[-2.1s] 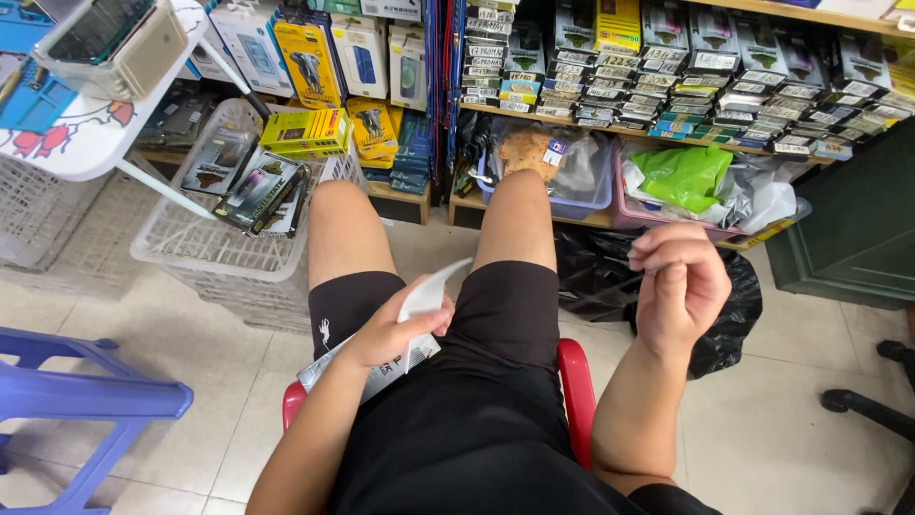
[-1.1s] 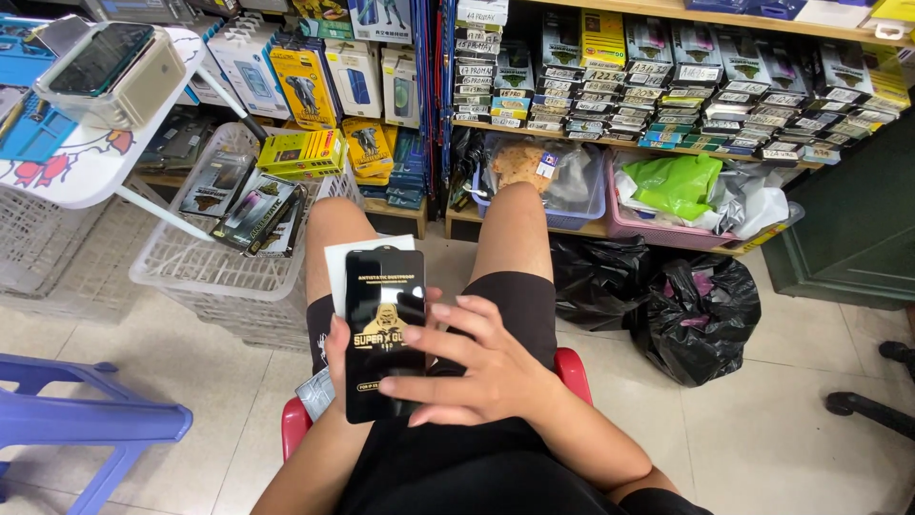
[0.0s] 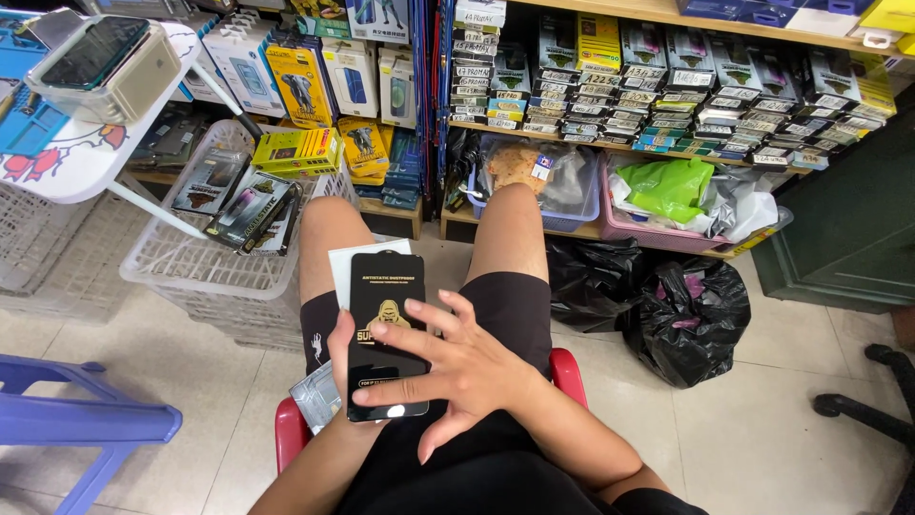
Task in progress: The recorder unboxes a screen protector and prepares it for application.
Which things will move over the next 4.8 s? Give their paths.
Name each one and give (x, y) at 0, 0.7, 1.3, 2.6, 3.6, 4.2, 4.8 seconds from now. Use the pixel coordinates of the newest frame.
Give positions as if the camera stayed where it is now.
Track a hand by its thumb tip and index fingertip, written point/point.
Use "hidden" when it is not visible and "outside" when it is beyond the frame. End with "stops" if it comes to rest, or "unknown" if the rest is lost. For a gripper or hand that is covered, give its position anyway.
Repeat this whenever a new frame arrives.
black glass screen protector: (387, 335) (429, 373) (467, 335) (525, 266) (477, 278) (451, 294) hidden
white protective sleeve: (342, 275) (415, 304) (451, 330) (430, 339) (439, 332) stops
left hand: (336, 313)/(402, 296) (393, 351)/(465, 349) (447, 368)/(472, 322) (433, 309)/(435, 298) (438, 316)/(439, 303) (433, 313)/(433, 301) (428, 312)/(428, 299)
right hand: (417, 465)/(371, 399) (488, 363)/(443, 299) (487, 326)/(485, 304) (580, 246)/(614, 223) (515, 262)/(526, 247) (477, 297)/(484, 292) (466, 317)/(461, 306)

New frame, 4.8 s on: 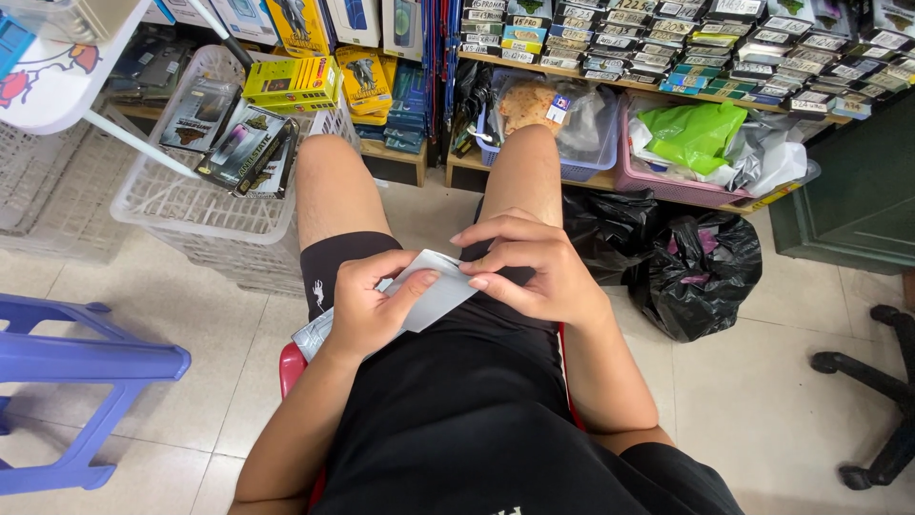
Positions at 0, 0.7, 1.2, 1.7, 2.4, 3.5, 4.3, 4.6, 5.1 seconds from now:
white protective sleeve: (440, 292) (445, 288) (447, 289) (483, 235) (482, 293) (451, 298) hidden hidden hidden
silver and black screen protector box: (316, 335) (316, 335) (316, 335) (383, 310) (377, 311) (385, 321) (403, 318) (408, 317) (417, 319)
left hand: (434, 273)/(434, 260) (434, 270)/(434, 262) (430, 269)/(433, 267) (406, 320)/(394, 265) (413, 337)/(375, 293) (427, 348)/(384, 281) (432, 348)/(398, 282) (430, 349)/(404, 284) (431, 350)/(415, 299)
right hand: (475, 280)/(470, 269) (458, 289)/(464, 270) (461, 287)/(469, 273) (505, 244)/(520, 237) (524, 298)/(521, 269) (491, 341)/(524, 264) (433, 367)/(412, 315) (438, 350)/(415, 307) (436, 353)/(433, 296)

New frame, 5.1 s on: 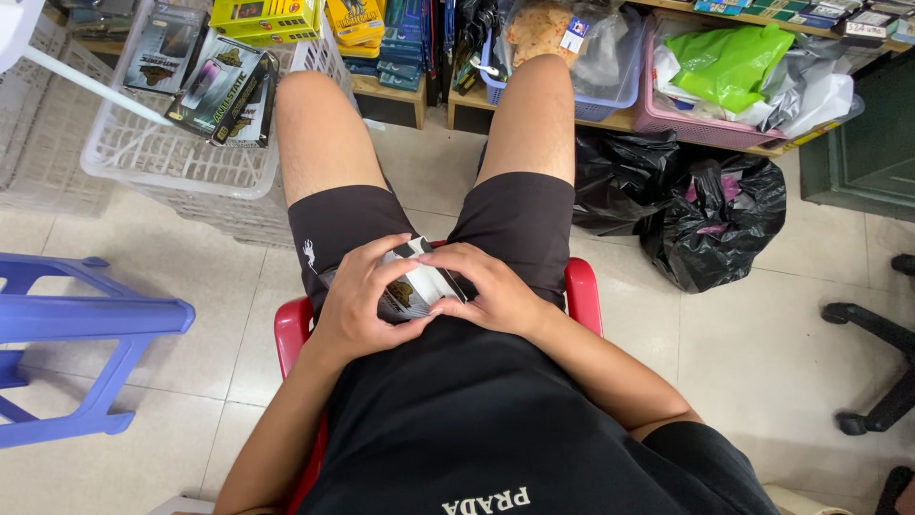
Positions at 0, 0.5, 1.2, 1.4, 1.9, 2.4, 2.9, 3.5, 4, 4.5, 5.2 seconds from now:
silver and black screen protector box: (410, 285) (403, 287) (400, 288) (397, 285) (386, 278) (383, 282) (376, 287) (386, 273) (424, 70) outside outside
left hand: (430, 310)/(409, 259) (435, 312)/(414, 277) (428, 313)/(403, 273) (427, 315)/(407, 275) (430, 312)/(419, 297) (423, 310)/(416, 303) (425, 310)/(413, 272) (400, 305)/(389, 241) (402, 165)/(405, 148) (466, 141)/(476, 103) (451, 140)/(440, 95)
right hand: (434, 314)/(429, 255) (437, 292)/(413, 261) (436, 305)/(408, 262) (433, 306)/(410, 259) (437, 311)/(415, 252) (430, 306)/(413, 250) (434, 293)/(411, 255) (439, 284)/(430, 236) (502, 189)/(508, 148) (537, 137)/(540, 109) (522, 13)/outside

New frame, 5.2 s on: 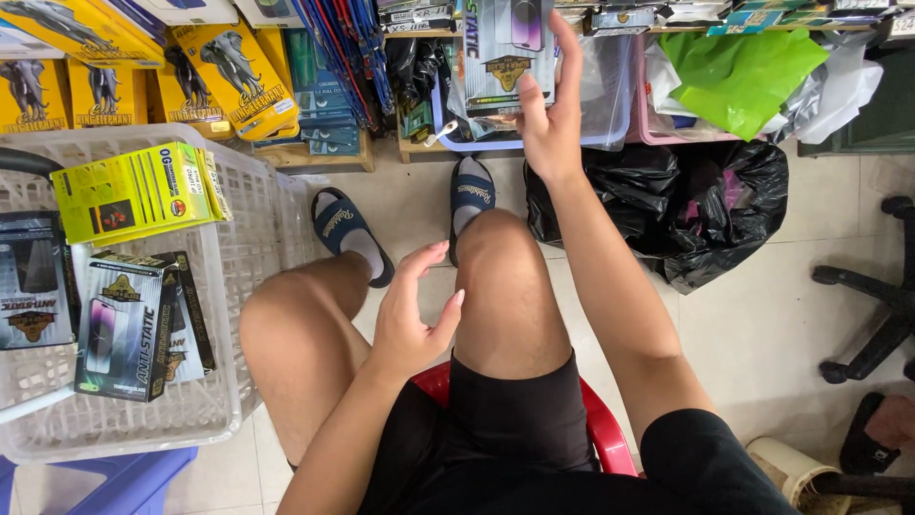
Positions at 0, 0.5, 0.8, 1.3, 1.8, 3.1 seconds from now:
silver and black screen protector box: (508, 43) (498, 8) (467, 10) (467, 10) hidden hidden
silver and black anti-static box: (124, 326) (124, 326) (124, 326) (124, 326) (124, 326) outside
left hand: (459, 294)/(437, 247) (463, 292)/(443, 243) (465, 293)/(447, 243) (463, 286)/(446, 237) (420, 304)/(403, 261) (372, 512)/(415, 436)
right hand: (525, 74)/(559, 16) (535, 55)/(556, 29) (515, 57)/(510, 50) (494, 8)/outside (443, 293)/(425, 245) outside

